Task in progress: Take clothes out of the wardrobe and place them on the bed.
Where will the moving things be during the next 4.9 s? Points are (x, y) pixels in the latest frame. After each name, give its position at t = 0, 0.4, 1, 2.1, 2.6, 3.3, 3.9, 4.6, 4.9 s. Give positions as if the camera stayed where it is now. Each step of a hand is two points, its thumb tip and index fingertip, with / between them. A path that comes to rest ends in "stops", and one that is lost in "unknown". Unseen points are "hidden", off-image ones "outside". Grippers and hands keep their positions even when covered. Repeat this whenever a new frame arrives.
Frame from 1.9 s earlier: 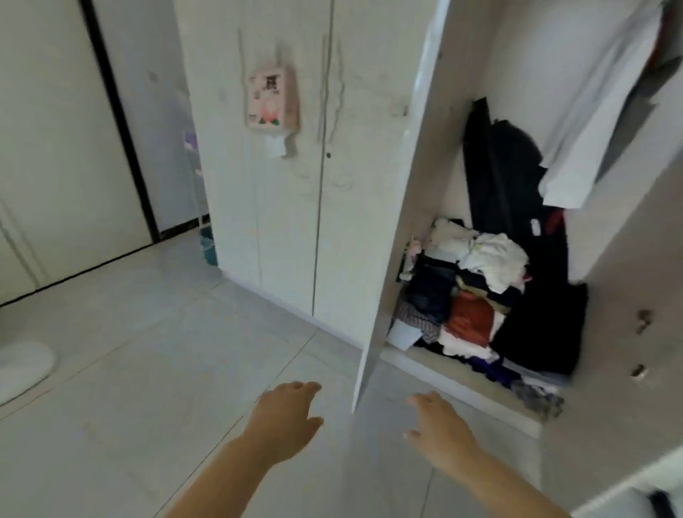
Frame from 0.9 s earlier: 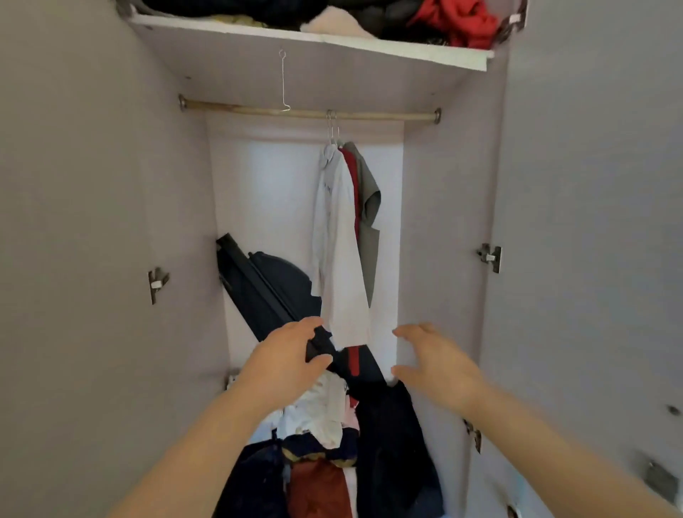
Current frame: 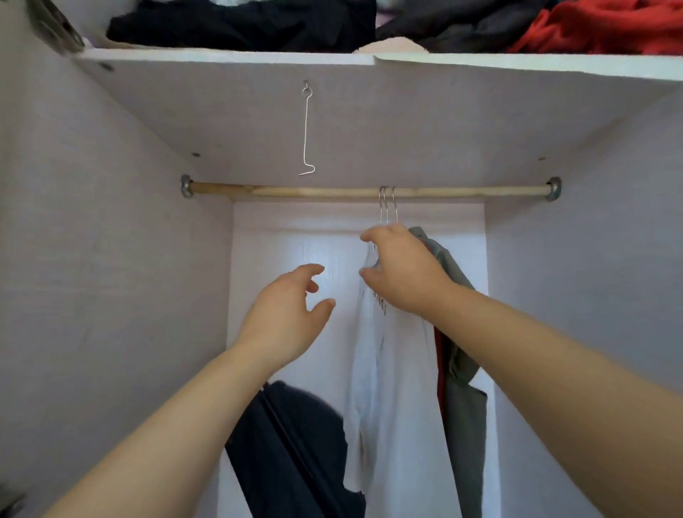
white lettered shirt on hanger: (400, 401) (402, 346) (379, 332) outside hidden hidden hidden hidden hidden
left hand: (330, 289)/(322, 254) (333, 264)/(328, 237) (337, 261)/(334, 234) outside unknown
right hand: (361, 263)/(359, 226) (366, 237)/(363, 216) (393, 232)/(394, 221) (96, 517)/(77, 488) unknown

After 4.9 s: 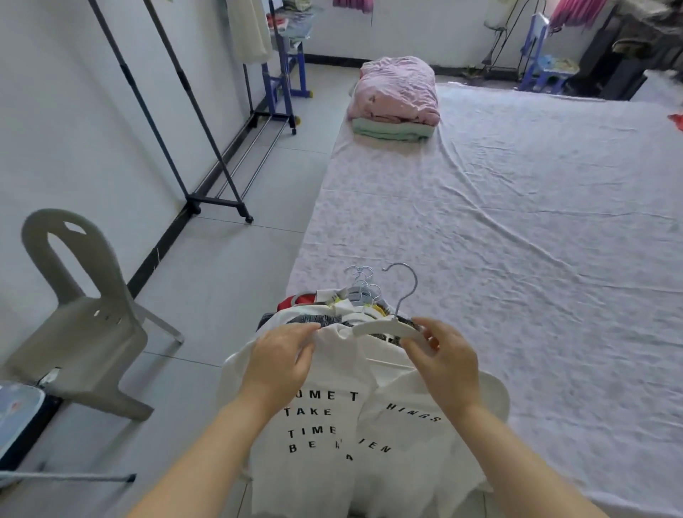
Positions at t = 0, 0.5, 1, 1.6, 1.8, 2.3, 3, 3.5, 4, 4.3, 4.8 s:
white lettered shirt on hanger: (361, 433) (351, 424) (362, 409) (366, 355) stops
left hand: (311, 341)/(318, 325) (331, 307)/(334, 284) (393, 311)/(403, 293) outside unknown
right hand: (405, 339)/(408, 322) (393, 321)/(398, 306) (450, 377)/(469, 362) outside unknown

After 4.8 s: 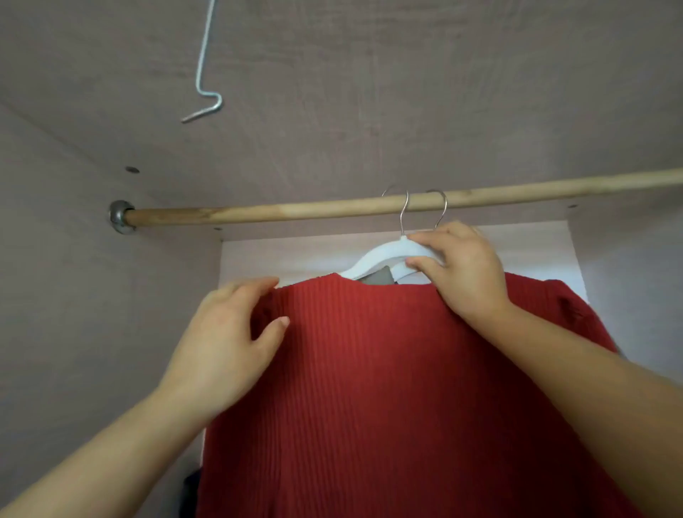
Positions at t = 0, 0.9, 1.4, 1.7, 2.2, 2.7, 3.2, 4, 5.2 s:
right hand: (410, 255)/(408, 234) outside unknown

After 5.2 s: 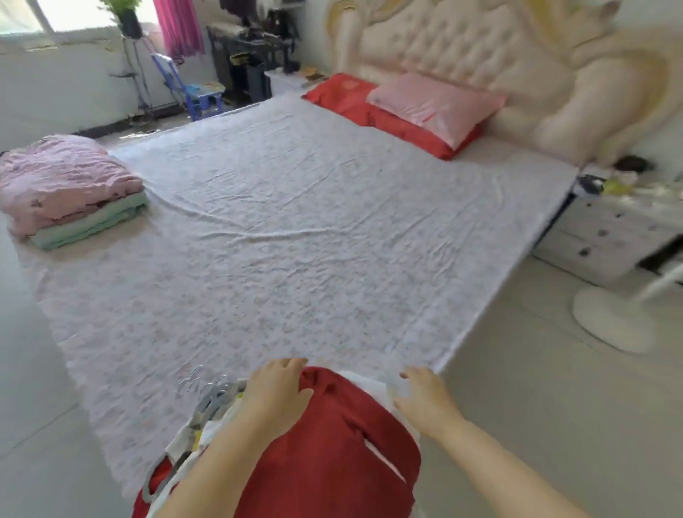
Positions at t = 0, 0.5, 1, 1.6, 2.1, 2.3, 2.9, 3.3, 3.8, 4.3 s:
red ribbed sweater on hanger: (326, 454) (294, 505) stops
left hand: (313, 378)/(311, 347) outside unknown
right hand: (392, 392)/(400, 367) outside unknown

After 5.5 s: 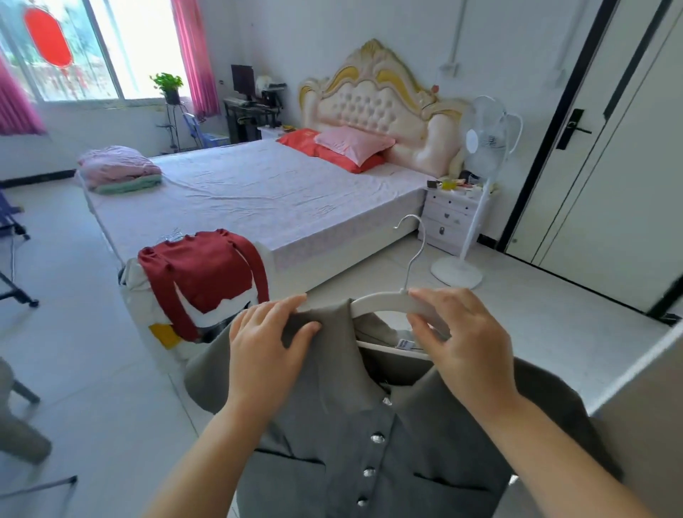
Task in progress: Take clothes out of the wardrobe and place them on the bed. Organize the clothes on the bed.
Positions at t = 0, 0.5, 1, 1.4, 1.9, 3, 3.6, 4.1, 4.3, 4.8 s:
red ribbed sweater on hanger: (203, 272) (203, 272) (203, 272) (203, 272) (203, 272) (203, 272) (203, 272) (205, 259) (204, 243) (238, 205)
gray-green buttoned shirt on hanger: (384, 433) (319, 304) (326, 232) (312, 205) (294, 196) (282, 221) stops
left hand: (313, 321)/(304, 296) (276, 244)/(271, 236) (290, 198)/(286, 191) (282, 175)/(279, 172) (271, 173)/(268, 171) (244, 194)/(238, 193) (184, 218)/(176, 217) (176, 230)/(168, 228) (178, 216)/(172, 214) (225, 176)/(226, 179)
right hand: (408, 315)/(417, 288) (333, 236)/(336, 220) (327, 185)/(326, 174) (312, 167)/(310, 160) (292, 163)/(289, 159) (262, 195)/(260, 195) (194, 219)/(192, 221) (187, 226)/(185, 227) (193, 214)/(188, 213) (245, 179)/(243, 173)

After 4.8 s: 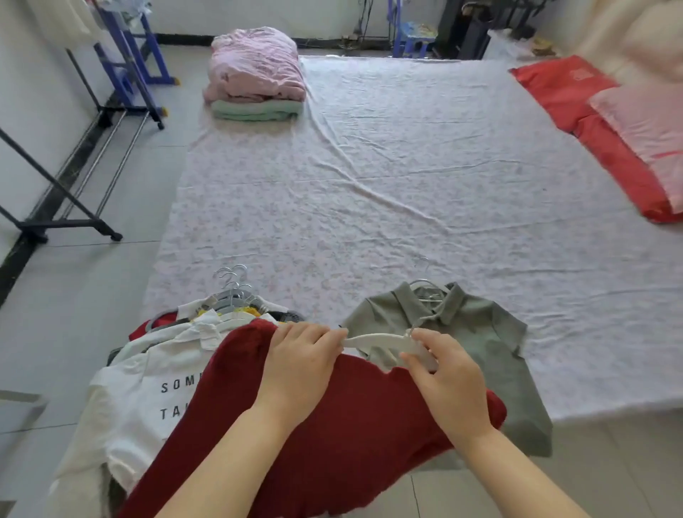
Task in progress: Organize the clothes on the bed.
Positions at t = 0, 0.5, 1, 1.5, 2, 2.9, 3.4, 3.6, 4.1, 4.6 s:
white lettered shirt on hanger: (160, 390) (160, 390) (160, 390) (160, 390) (160, 390) (160, 390) (160, 390) (160, 390) (160, 390) (242, 419)
red ribbed sweater on hanger: (341, 427) outside outside outside (633, 330) (623, 330) (623, 330) (623, 330) hidden hidden
left hand: (338, 343)/(343, 336) outside outside outside (602, 269)/(592, 261) (599, 283)/(578, 275) (474, 404)/(446, 381) (393, 453)/(364, 425) (222, 407)/(209, 384) (206, 367)/(201, 350)
right hand: (402, 357)/(405, 333) outside outside outside (622, 268)/(616, 256) (625, 286)/(608, 270) (512, 371)/(490, 341) (452, 402)/(430, 370) (284, 353)/(280, 335) (244, 323)/(248, 317)

